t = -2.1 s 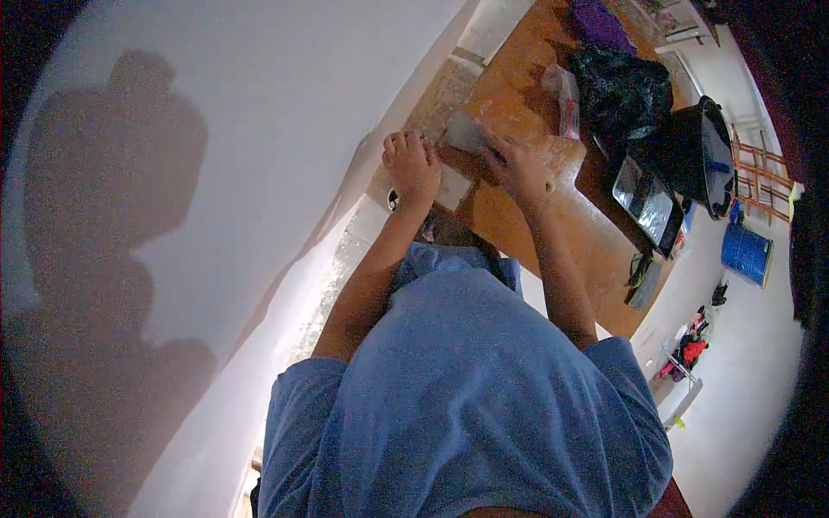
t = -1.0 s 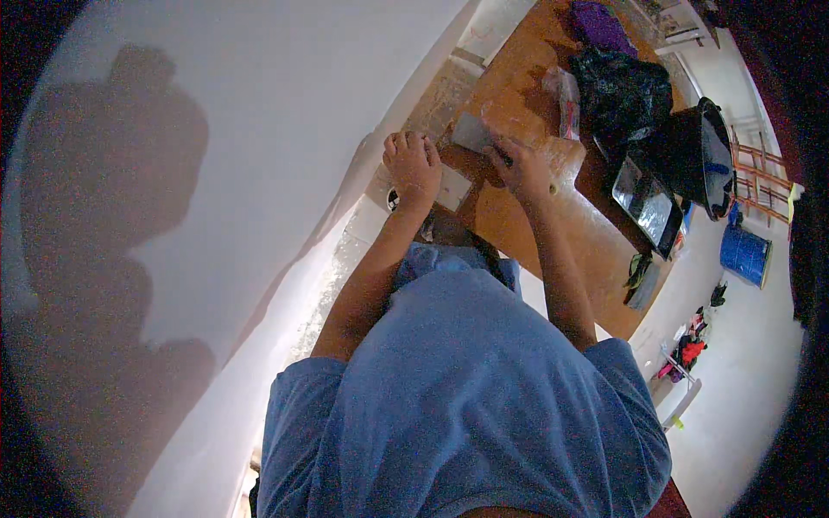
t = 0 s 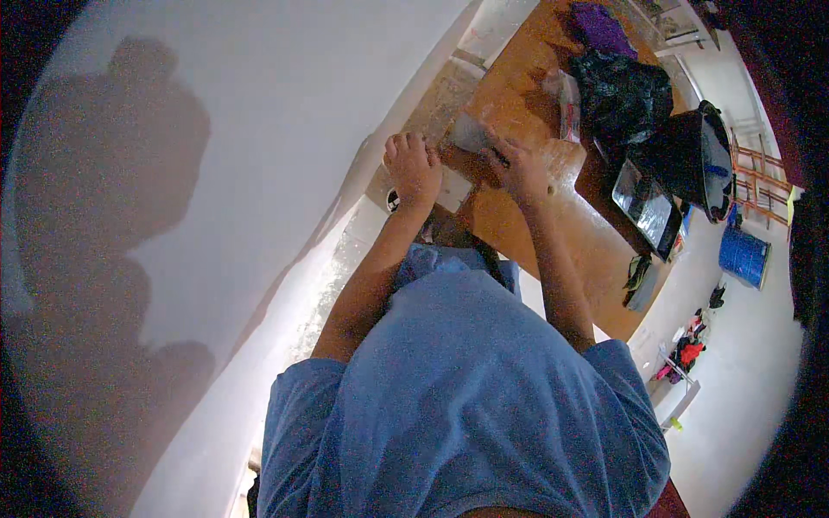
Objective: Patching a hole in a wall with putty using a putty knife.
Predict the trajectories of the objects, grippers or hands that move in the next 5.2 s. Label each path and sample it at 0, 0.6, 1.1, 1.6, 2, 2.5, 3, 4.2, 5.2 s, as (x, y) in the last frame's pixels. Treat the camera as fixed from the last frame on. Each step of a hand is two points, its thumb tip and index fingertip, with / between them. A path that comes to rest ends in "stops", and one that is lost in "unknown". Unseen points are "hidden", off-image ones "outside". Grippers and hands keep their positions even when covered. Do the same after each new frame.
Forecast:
metal putty knife with wooden handle: (492, 149) (491, 148) (495, 148) (488, 146) (488, 148) (491, 148) (493, 150) (492, 154) (568, 207)
left hand: (428, 144)/(419, 139) (428, 143)/(419, 139) (431, 147)/(420, 138) (428, 146)/(417, 137) (428, 150)/(418, 138) (429, 145)/(418, 138) (428, 143)/(419, 137) (423, 142)/(419, 139) (531, 140)/(527, 145)
right hand: (489, 155)/(487, 132) (484, 152)/(483, 128) (493, 157)/(491, 134) (487, 154)/(483, 127) (484, 152)/(481, 129) (489, 152)/(487, 126) (490, 156)/(490, 134) (484, 157)/(487, 131) (564, 211)/(581, 188)

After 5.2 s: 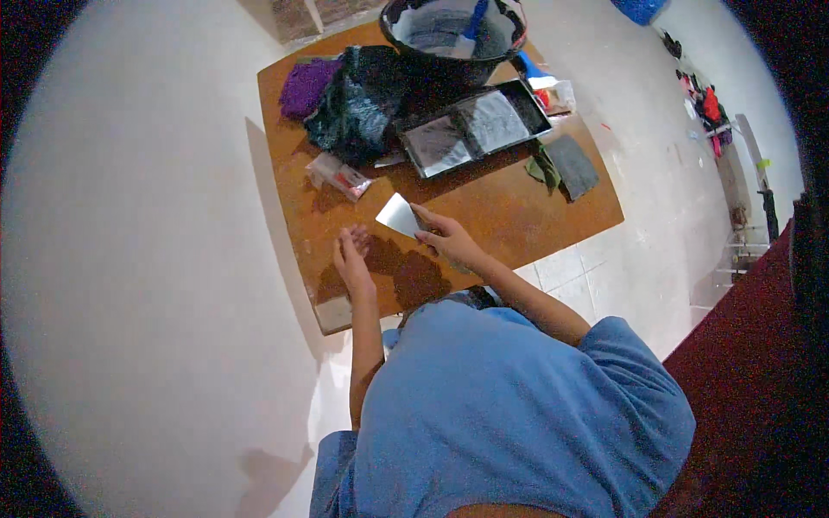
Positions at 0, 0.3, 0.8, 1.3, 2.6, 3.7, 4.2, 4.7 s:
metal putty knife with wooden handle: (417, 228) (459, 224) (518, 218) (506, 209) (426, 239) (429, 246) (431, 250) (472, 239)
dark blue-green patterned cloth: (355, 104) (355, 104) (363, 97) (319, 81) (376, 228) (354, 231) (241, 264) (358, 234)
left hand: (347, 228)/(356, 226) (370, 155)/(331, 148) (361, 121)/(322, 120) (313, 110)/(304, 109) (339, 273)/(341, 241) (345, 278)/(342, 258) (253, 283)/(256, 255) (332, 267)/(321, 230)
right hand: (416, 235)/(411, 203) (457, 229)/(453, 201) (512, 224)/(511, 197) (500, 216)/(495, 185) (418, 239)/(438, 208) (412, 269)/(402, 248) (445, 263)/(452, 255) (406, 277)/(406, 263)

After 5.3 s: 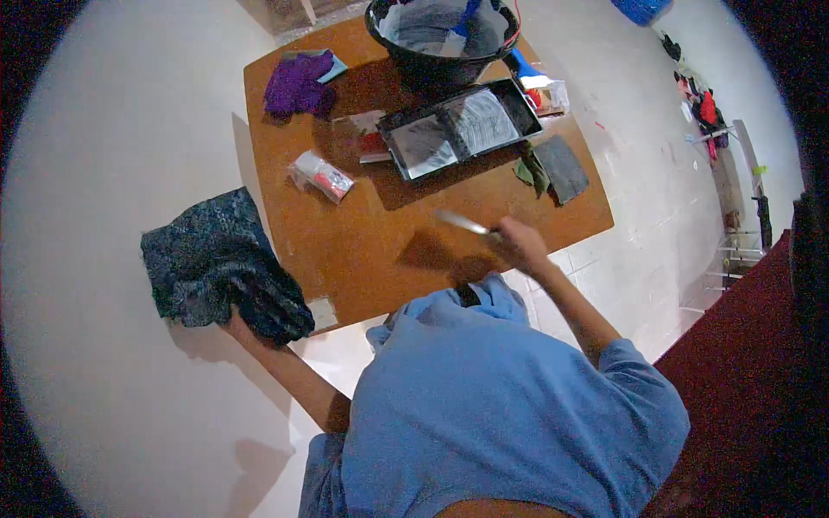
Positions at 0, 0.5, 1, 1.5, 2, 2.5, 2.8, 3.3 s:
metal putty knife with wooden handle: (487, 232) (515, 213) (495, 214) stops
dark blue-green patterned cloth: (223, 268) (317, 255) (415, 243) (518, 254) (390, 264) (289, 241) (304, 281) (323, 263)
right hand: (491, 243)/(497, 233) (511, 219)/(518, 204) (419, 296)/(413, 267) (545, 263)/(535, 251) (398, 284)/(373, 245) (306, 243)/(266, 225) (308, 291)/(283, 283) (323, 272)/(303, 256)

